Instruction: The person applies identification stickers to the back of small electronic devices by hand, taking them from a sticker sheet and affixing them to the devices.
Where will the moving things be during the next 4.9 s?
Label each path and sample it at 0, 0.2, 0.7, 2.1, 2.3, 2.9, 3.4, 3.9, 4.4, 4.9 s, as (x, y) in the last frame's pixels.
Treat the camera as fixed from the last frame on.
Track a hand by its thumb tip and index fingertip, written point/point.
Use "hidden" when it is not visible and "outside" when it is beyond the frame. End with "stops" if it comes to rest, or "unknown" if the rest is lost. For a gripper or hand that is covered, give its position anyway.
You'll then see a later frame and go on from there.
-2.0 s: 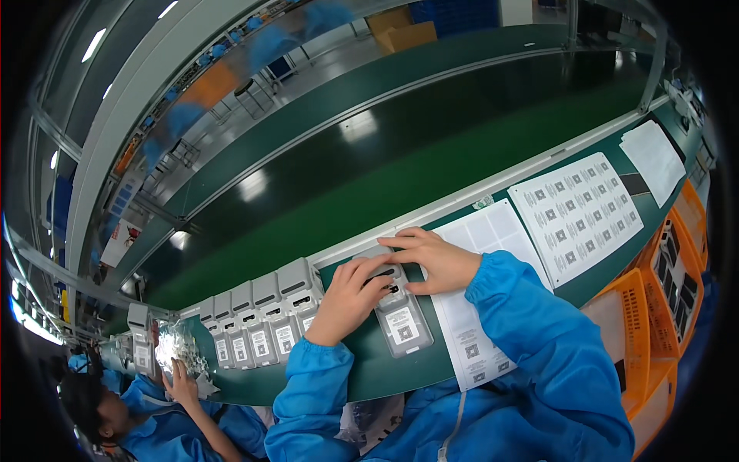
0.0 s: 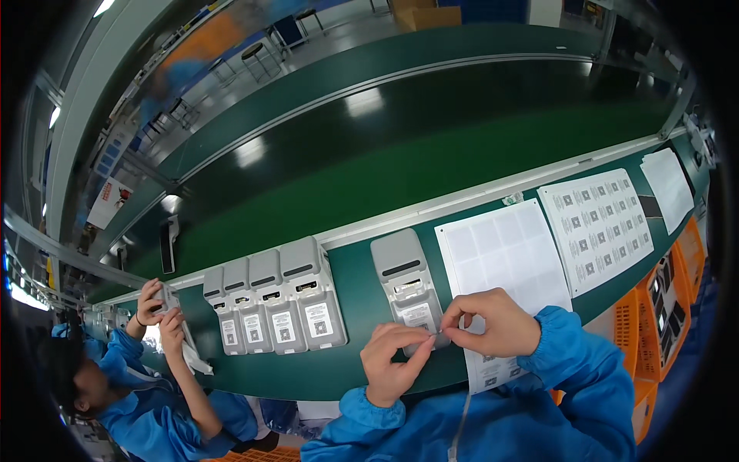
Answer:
gray handheld terminal: (409, 289) (409, 289) (409, 289) (382, 281) (356, 279) (342, 282) (322, 286) (292, 298) stops
gray handheld terminal: (313, 295) (313, 295) (313, 295) (313, 295) (313, 295) (304, 295) (289, 296) (262, 298) stops
gray handheld terminal: (276, 303) (276, 303) (276, 303) (276, 303) (276, 303) (271, 304) (260, 302) (233, 307) stops
small green and white sticker: (439, 334) (445, 321) (510, 198) hidden hidden hidden hidden hidden hidden hidden
left hand: (427, 339)/(423, 336) (427, 335)/(423, 329) (405, 328)/(399, 317) (431, 326)/(411, 297) (404, 323)/(386, 296) (380, 325)/(368, 302) (350, 328)/(336, 304) (460, 305)/(454, 269) (466, 272)/(455, 241) (451, 267)/(443, 233)
right hand: (445, 340)/(446, 328) (449, 318)/(450, 312) (511, 196)/(515, 194) (388, 268)/(379, 219) (362, 263)/(357, 215) (356, 257)/(347, 222) (379, 262)/(352, 241) (639, 328)/(642, 321) (549, 403)/(548, 405) (565, 403)/(563, 406)

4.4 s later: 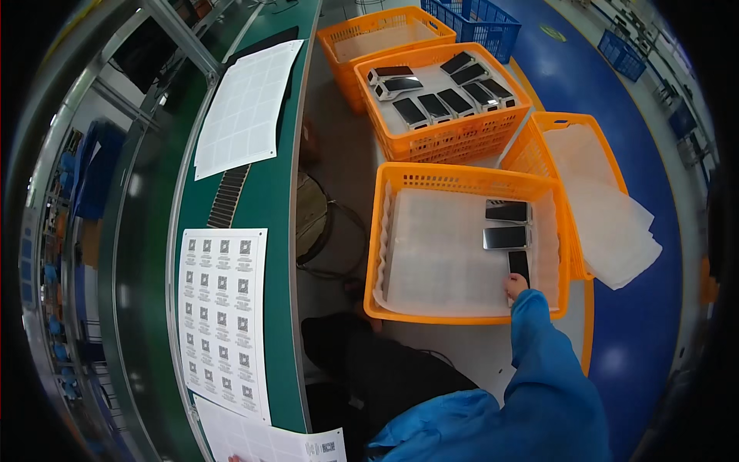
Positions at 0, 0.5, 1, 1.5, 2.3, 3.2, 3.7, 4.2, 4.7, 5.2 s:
gray handheld terminal: (518, 267) (518, 267) (510, 278) (472, 255) outside stops
partly used QR sticker sheet: (266, 445) (266, 445) (266, 445) (266, 445) (266, 445) (284, 452) (282, 455) (277, 455) (274, 461) outside
right hand: (492, 280)/(496, 275) (502, 254)/(505, 254) (501, 280)/(515, 277) (469, 251)/(472, 229) outside outside/(286, 458) outside/(285, 460) outside outside outside

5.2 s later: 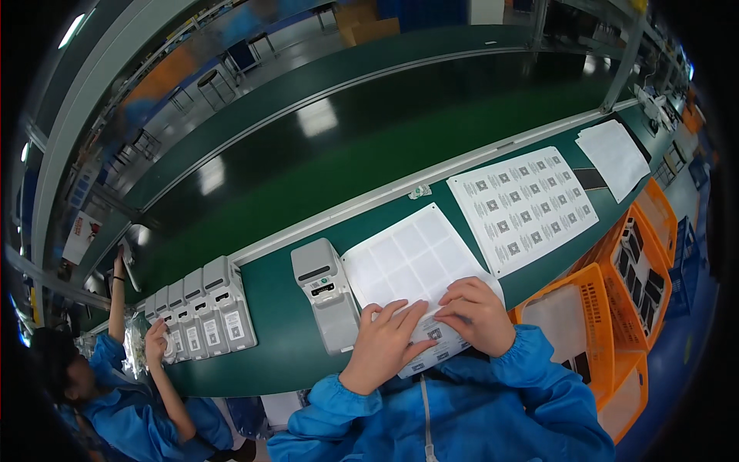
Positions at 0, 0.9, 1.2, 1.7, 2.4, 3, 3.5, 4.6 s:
white QR code sticker: (433, 330) (410, 295) (355, 317) (353, 324) stops
left hand: (432, 347)/(424, 306) (376, 316)/(372, 284) (339, 325)/(329, 297) (340, 329)/(333, 310) (339, 330)/(334, 313) (339, 330)/(335, 312) (340, 330)/(335, 311) (355, 355)/(354, 332)
right hand: (440, 322)/(443, 312) (418, 277)/(418, 270) (354, 305)/(354, 298) (351, 311)/(350, 306) (349, 312)/(349, 308) (349, 313)/(349, 308) (350, 314)/(350, 309) (354, 307)/(358, 290)

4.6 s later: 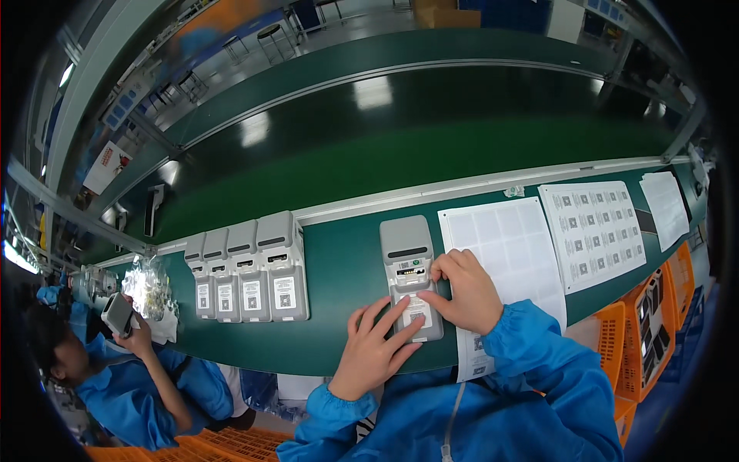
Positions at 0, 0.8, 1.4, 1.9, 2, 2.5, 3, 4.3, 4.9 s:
small green and white sticker: (415, 263) (415, 263) (415, 263) (415, 263) (415, 263) hidden hidden (393, 275) (398, 278)
left hand: (415, 345)/(422, 321) (404, 275)/(398, 236) (407, 275)/(398, 235) (408, 276)/(398, 236) (408, 276)/(398, 237) (418, 271)/(421, 258) (415, 267)/(415, 258) (386, 284)/(387, 273) (391, 280)/(385, 277)
right hand: (427, 294)/(438, 278) (430, 259)/(418, 237) (431, 260)/(418, 241) (431, 262)/(417, 242) (431, 261)/(416, 241) (432, 262)/(417, 219) (429, 265)/(417, 218) (424, 264)/(414, 224) (404, 297)/(404, 272)

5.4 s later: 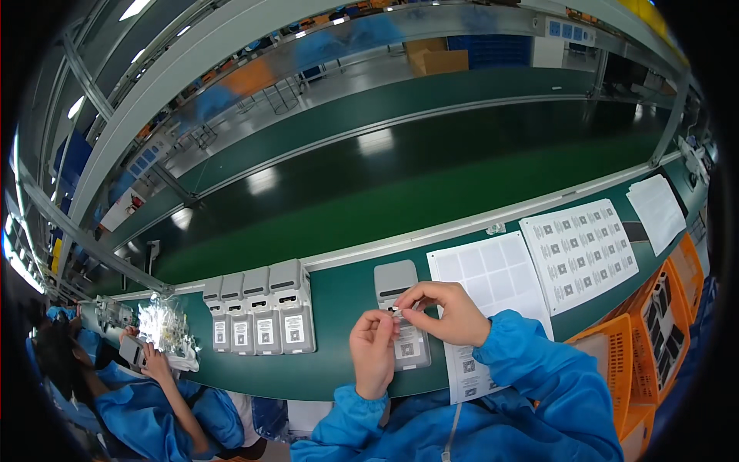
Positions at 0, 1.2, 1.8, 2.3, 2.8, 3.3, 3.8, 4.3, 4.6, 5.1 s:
gray handheld terminal: (291, 306) (291, 306) (291, 306) (291, 306) (291, 306) (288, 308) (274, 309) stops
gray handheld terminal: (402, 315) (402, 315) (402, 315) (386, 306) (332, 299) (322, 304) (304, 305) stops
gray handheld terminal: (216, 314) (216, 314) (216, 314) (216, 314) (216, 314) (215, 313) (243, 310) hidden hidden hidden
white QR code sticker: (406, 344) (406, 344) (405, 341) (387, 333) (333, 323) (323, 324) (306, 328) stops
small green and white sticker: (396, 310) (498, 222) hidden hidden hidden hidden hidden hidden hidden hidden
left hand: (383, 316)/(387, 317) (376, 347)/(375, 342) (423, 371)/(414, 340) (423, 355)/(415, 328) (365, 343)/(352, 317) (349, 348)/(339, 321) (424, 354)/(423, 323) (452, 352)/(456, 313) (439, 342)/(432, 305) (433, 347)/(420, 305)
right hand: (406, 315)/(401, 306) (496, 228)/(502, 219) (420, 307)/(410, 251) (393, 298)/(388, 253) (332, 288)/(332, 245) (328, 299)/(320, 245) (491, 275)/(481, 242) (580, 432)/(583, 432) (561, 427)/(553, 429) (563, 433)/(555, 431)

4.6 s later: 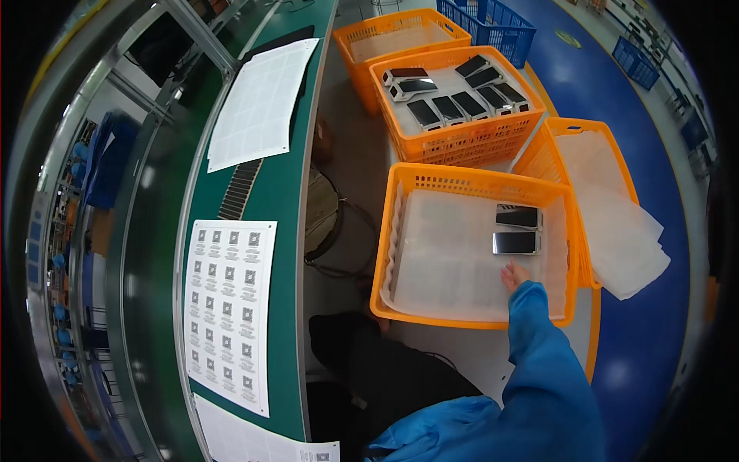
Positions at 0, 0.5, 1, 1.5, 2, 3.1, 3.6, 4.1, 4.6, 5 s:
gray handheld terminal: (515, 243) (516, 240) (492, 271) (222, 439) outside outside stops
right hand: (509, 257)/(508, 261) (519, 243)/(513, 249) (493, 268)/(498, 270) (292, 398)/(291, 371) outside outside outside stops

